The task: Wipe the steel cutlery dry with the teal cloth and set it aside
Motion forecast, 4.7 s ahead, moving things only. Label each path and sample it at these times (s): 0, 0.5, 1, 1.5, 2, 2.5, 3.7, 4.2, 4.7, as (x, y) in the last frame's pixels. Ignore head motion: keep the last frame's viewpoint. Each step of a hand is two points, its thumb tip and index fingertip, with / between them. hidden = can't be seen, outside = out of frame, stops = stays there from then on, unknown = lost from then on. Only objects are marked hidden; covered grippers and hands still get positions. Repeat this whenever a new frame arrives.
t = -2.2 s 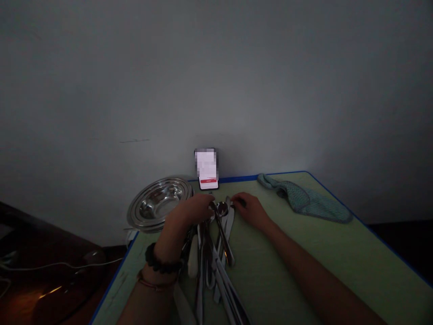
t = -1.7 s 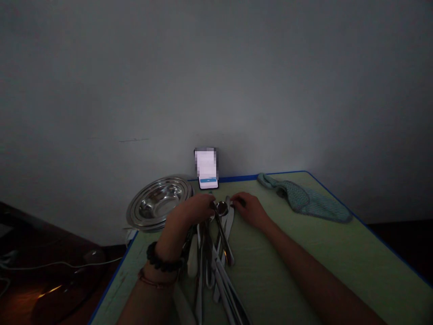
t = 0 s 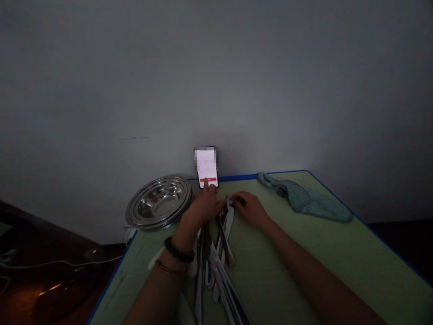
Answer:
steel spoon: (224, 235) (224, 235) (224, 235) (224, 240) (220, 239) (215, 238) hidden hidden hidden
right hand: (236, 202)/(230, 201) (236, 202)/(230, 201) (236, 202)/(229, 201) (235, 202)/(230, 201) (234, 202)/(230, 201) (235, 202)/(229, 201) (230, 224)/(223, 210) (230, 226)/(222, 209) (232, 230)/(226, 214)

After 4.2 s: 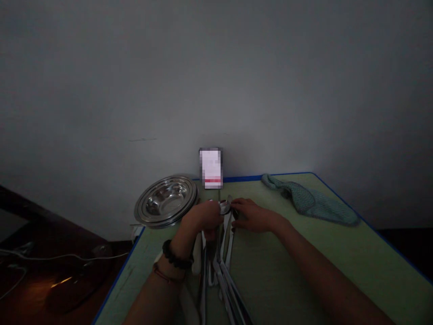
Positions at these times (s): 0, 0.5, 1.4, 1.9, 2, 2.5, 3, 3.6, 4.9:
teal cloth: (311, 200) (311, 200) (311, 200) (311, 200) (311, 200) (311, 200) (311, 200) (311, 200) (286, 197)
white-handled fork: (174, 242) (174, 242) (174, 242) hidden hidden hidden hidden (171, 242) (233, 197)
bunch of steel table knives: (230, 289) (230, 289) (224, 280) (217, 237) (216, 241) (215, 256) stops
steel table knife: hidden (228, 223) (233, 226) (236, 230) (237, 230) (239, 234) (232, 241) (232, 242) hidden
right hand: (234, 225)/(226, 208) (236, 229)/(230, 214) (216, 255)/(217, 257) (215, 216)/(215, 219) (214, 220)/(214, 216) (232, 220)/(236, 218) (224, 230)/(233, 239) (224, 230)/(234, 240) (275, 188)/(273, 176)

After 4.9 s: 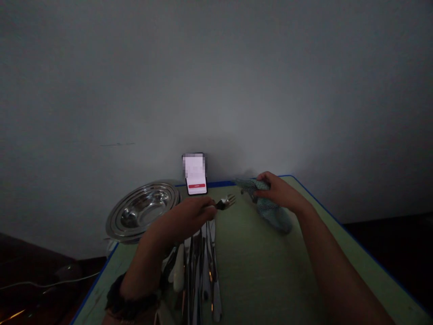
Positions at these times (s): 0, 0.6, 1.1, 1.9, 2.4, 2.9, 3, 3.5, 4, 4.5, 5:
teal cloth: (267, 202) (230, 208) (237, 193) (266, 181) (265, 194) (223, 201) (212, 202) (215, 204) (204, 196) (220, 201) (266, 205)
white-handled fork: (211, 208) (192, 186) (161, 183) (160, 195) (205, 191) (182, 189) (170, 185) (162, 178) (151, 180) (161, 189) (182, 194)
left hand: (216, 210)/(215, 218) (214, 193)/(203, 197) (186, 179)/(178, 189) (172, 192)/(172, 198) (218, 188)/(223, 190) (201, 189)/(202, 165) (186, 188)/(192, 161) (179, 159)/(184, 150) (178, 172)/(179, 164) (184, 184)/(183, 180) (192, 193)/(191, 196)
right hand: (257, 193)/(255, 182) (240, 194)/(233, 172) (263, 183)/(252, 159) (295, 165)/(288, 140) (274, 183)/(257, 156) (260, 172)/(247, 157) (259, 198)/(244, 163) (264, 173)/(230, 175) (257, 164)/(252, 156) (263, 179)/(257, 176) (276, 162)/(277, 171)

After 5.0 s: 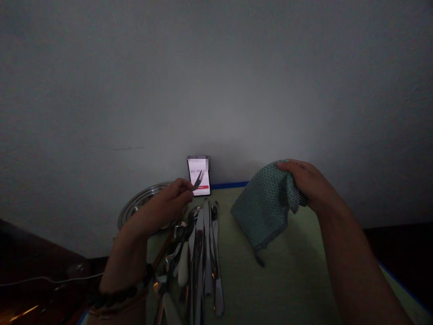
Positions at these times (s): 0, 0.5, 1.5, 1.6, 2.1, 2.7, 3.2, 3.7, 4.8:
teal cloth: (265, 204) (254, 189) (243, 185) (252, 176) (242, 189) (237, 198) (242, 227) (261, 190) (218, 197)
white-handled fork: (187, 193) (210, 202) (209, 206) (202, 197) (215, 195) (220, 198) (218, 210) (193, 197) (179, 168)
left hand: (196, 193)/(195, 196) (222, 200)/(220, 208) (218, 202)/(208, 219) (212, 197)/(203, 212) (224, 194)/(220, 205) (228, 200)/(223, 213) (225, 214)/(215, 222) (199, 203)/(193, 215) (200, 183)/(190, 185)
right hand: (276, 164)/(276, 173) (256, 165)/(259, 175) (254, 171)/(250, 167) (270, 156)/(260, 157) (240, 173)/(231, 168) (234, 178)/(242, 195) (233, 212)/(233, 212) (263, 174)/(262, 182) (257, 161)/(232, 171)

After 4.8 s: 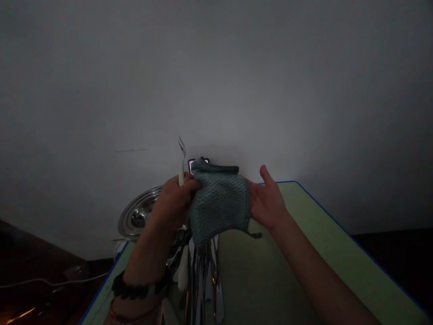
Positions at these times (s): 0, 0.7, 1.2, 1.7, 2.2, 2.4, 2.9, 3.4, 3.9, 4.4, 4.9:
teal cloth: (219, 200) (230, 207) (237, 180) (238, 208) (250, 234) (254, 237) (248, 198) (253, 198) (236, 195) (244, 187) (233, 207)
white-handled fork: (181, 171) (191, 174) (216, 198) (219, 207) (222, 218) (225, 226) (226, 183) (226, 186) (213, 192) (218, 215) (212, 189)
left hand: (202, 186)/(192, 188) (207, 190)/(199, 191) (220, 203)/(217, 216) (226, 211)/(229, 215) (225, 223)/(216, 237) (227, 229)/(216, 243) (214, 187)/(215, 186) (215, 189)/(213, 187) (216, 194)/(216, 194) (218, 208)/(218, 208) (205, 185)/(207, 182)
right hand: (258, 165)/(233, 174) (241, 202)/(240, 200) (243, 191)/(237, 176) (232, 207)/(226, 195) (242, 218)/(235, 224) (247, 225)/(237, 228) (237, 180)/(239, 193) (251, 187)/(242, 183) (240, 181)/(230, 171) (250, 170)/(240, 172) (229, 208)/(220, 194)

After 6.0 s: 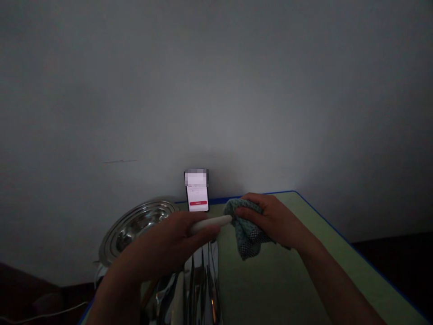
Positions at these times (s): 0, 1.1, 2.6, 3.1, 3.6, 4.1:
teal cloth: (246, 227) (252, 222) (244, 240) (246, 223) (246, 219) (242, 228)
white-handled fork: (221, 221) (213, 216) (215, 231) (218, 221) (210, 219) (210, 224)
left hand: (217, 230)/(212, 241) (216, 221)/(208, 236) (219, 230)/(209, 251) (222, 223)/(216, 240) (212, 224)/(207, 240) (217, 230)/(213, 243)
right hand: (236, 209)/(241, 218) (242, 200)/(242, 209) (231, 228)/(219, 218) (236, 201)/(231, 204) (239, 195)/(234, 197) (230, 209)/(227, 208)

